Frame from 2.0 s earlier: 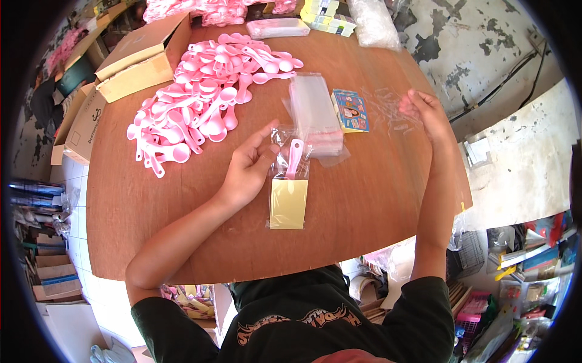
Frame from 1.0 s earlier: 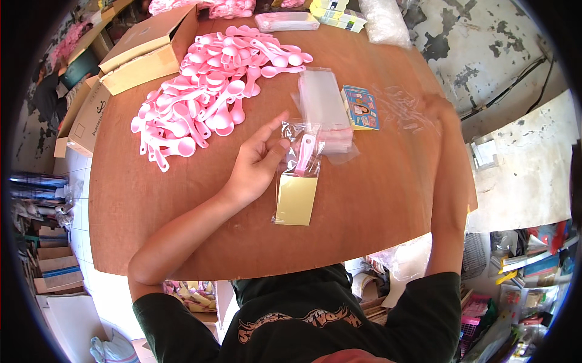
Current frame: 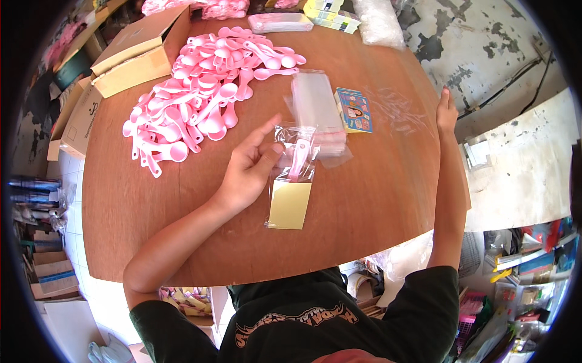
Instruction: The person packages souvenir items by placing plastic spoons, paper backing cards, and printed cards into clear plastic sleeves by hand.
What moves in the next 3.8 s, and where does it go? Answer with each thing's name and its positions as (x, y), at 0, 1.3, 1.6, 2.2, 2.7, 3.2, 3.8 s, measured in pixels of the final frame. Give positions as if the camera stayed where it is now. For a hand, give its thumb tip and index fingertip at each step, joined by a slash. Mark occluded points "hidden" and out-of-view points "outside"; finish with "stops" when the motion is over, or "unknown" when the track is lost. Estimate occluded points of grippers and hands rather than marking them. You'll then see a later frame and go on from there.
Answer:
clear sleeve packed with pink spoon and yellow-backed card: (291, 181) (290, 168) (290, 173) (291, 189) (290, 192) (246, 216) hidden
left hand: (280, 148)/(278, 119) (297, 167)/(295, 145) (274, 152)/(285, 152) (269, 163)/(279, 157) (270, 166)/(278, 162) (229, 231)/(226, 195) outside
right hand: (440, 90)/(440, 91) (307, 154)/(304, 152) (303, 153)/(301, 155) (311, 161)/(305, 161) (315, 168)/(306, 166) (306, 185)/(312, 144) (309, 176)/(307, 153)

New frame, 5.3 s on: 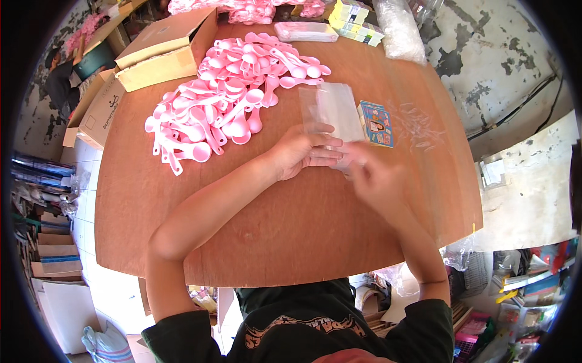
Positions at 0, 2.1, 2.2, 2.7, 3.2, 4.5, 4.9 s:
clear plastic sleeve: (327, 127) (316, 139) (318, 139) (326, 141) (322, 144) (302, 133) (303, 140)
blue printed card with yellow back: hidden (334, 163) (333, 165) (323, 141) (328, 150) (293, 122) (293, 122)
left hand: (333, 132)/(334, 131) (319, 128)/(320, 120) (321, 131)/(322, 121) (331, 145)/(337, 140) (320, 126)/(331, 119) (307, 122)/(318, 114) (292, 105)/(318, 121)
right hand: (350, 165)/(352, 150) (350, 156)/(345, 152) (346, 159)/(341, 155) (344, 160)/(349, 140) (351, 158)/(350, 154) (326, 92)/(328, 81) (306, 78)/(307, 74)

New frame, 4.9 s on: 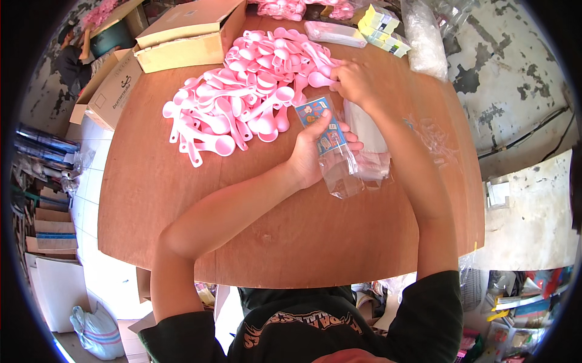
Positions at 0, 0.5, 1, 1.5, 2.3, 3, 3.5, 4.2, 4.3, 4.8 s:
clear plastic sleeve: (329, 145) (329, 143) (328, 144) (327, 143) (335, 146) (390, 119) (361, 189) (343, 219) (348, 217) (336, 203)
blue printed card with yellow back: (321, 126) (320, 123) (320, 126) (317, 124) (323, 125) (381, 129) (346, 206) (327, 230) (332, 227) (324, 212)
pink plastic spoon: (328, 82) (393, 167) (357, 193) (356, 183) (348, 162) (393, 114) (359, 191) (342, 222) (344, 220) (335, 201)
left hand: (322, 108)/(345, 128) (318, 103)/(346, 126) (315, 104)/(346, 125) (309, 104)/(342, 123) (321, 108)/(351, 132) (326, 107)/(321, 101) (374, 155)/(380, 160) (357, 202)/(364, 199) (360, 199)/(373, 194) (354, 173)/(369, 160)
right hand: (333, 82)/(334, 77) (396, 181)/(389, 170) (370, 213)/(362, 190) (371, 201)/(375, 173) (366, 183)/(367, 156) (414, 93)/(411, 82) (410, 142)/(408, 139) (383, 185)/(386, 184) (387, 178)/(390, 180) (414, 168)/(414, 164)

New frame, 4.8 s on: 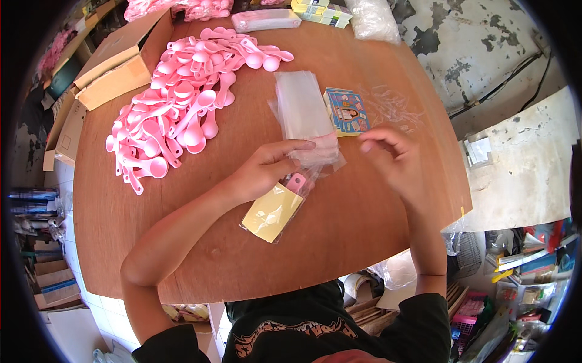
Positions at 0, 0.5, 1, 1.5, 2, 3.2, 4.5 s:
clear plastic sleeve: (284, 200) (287, 212) (296, 204) (308, 191) (304, 177) (297, 183) hidden
blue printed card with yellow back: (272, 212) (274, 225) (285, 220) (298, 208) (302, 189) (295, 191) hidden
pink plastic spoon: (284, 198) (290, 211) (296, 204) (309, 193) (307, 175) (304, 172) hidden
left hand: (296, 163)/(313, 144) (306, 177)/(326, 162) (307, 171)/(325, 153) (319, 158)/(325, 162) (298, 147)/(304, 145) (294, 163)/(294, 153) (183, 302)/(174, 293)
right hand: (363, 143)/(364, 139) (323, 162)/(329, 158) (442, 123)/(442, 122) (369, 167)/(363, 149) (326, 152)/(322, 148) (320, 170)/(324, 161) (337, 105)/(343, 96)

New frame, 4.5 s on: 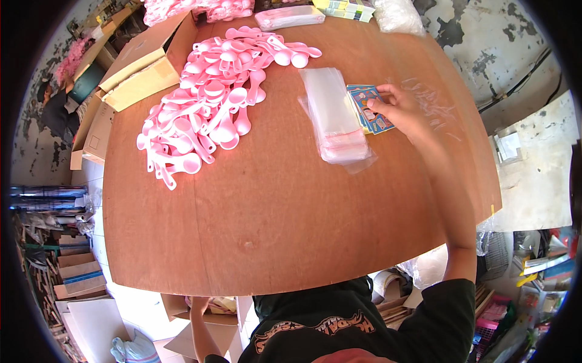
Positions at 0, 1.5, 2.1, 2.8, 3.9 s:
clear plastic sleeve: hidden (326, 137) (374, 230) (375, 249) (359, 199)
stack of blue printed cards: (371, 109) (356, 117) stops
left hand: (210, 294)/(202, 285) (323, 172)/(332, 149) (336, 189)/(348, 155) (350, 253)/(377, 182) (338, 213)/(336, 198)
right hand: (368, 102)/(374, 93) (355, 174)/(361, 178) (432, 244)/(436, 243) (396, 247)/(398, 244) (378, 130)/(377, 131)

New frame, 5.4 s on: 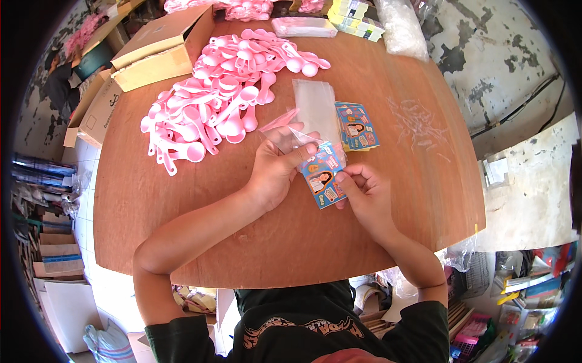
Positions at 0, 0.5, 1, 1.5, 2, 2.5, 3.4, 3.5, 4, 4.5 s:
clear plastic sleeve: (296, 143) (315, 157) (309, 150) (315, 160) (320, 173) (287, 153) (283, 147) (282, 142) (284, 149) (302, 160)
blue printed card with yellow back: (323, 175) (313, 155) (325, 159) (319, 163) (314, 156) (278, 131) (274, 125) (271, 119) (273, 128) (289, 141)
pink plastic spoon: (302, 63) (302, 63) (302, 63) (302, 63) (302, 63) (302, 63) (369, 153) (348, 194) (318, 190) (309, 164)
left hand: (311, 144)/(301, 126) (328, 170)/(330, 153) (309, 142)/(329, 144) (312, 145)/(332, 142) (318, 156)/(333, 143) (273, 111)/(296, 119) (258, 92)/(291, 108) (256, 89)/(285, 103) (255, 99)/(284, 114) (276, 116)/(315, 133)
right hand: (339, 175)/(338, 174) (340, 174)/(343, 156) (339, 178)/(337, 174) (333, 182)/(327, 177) (335, 182)/(342, 173) (320, 80)/(319, 74) (376, 135)/(374, 117) (372, 210)/(372, 205) (340, 213)/(341, 210) (333, 182)/(337, 185)

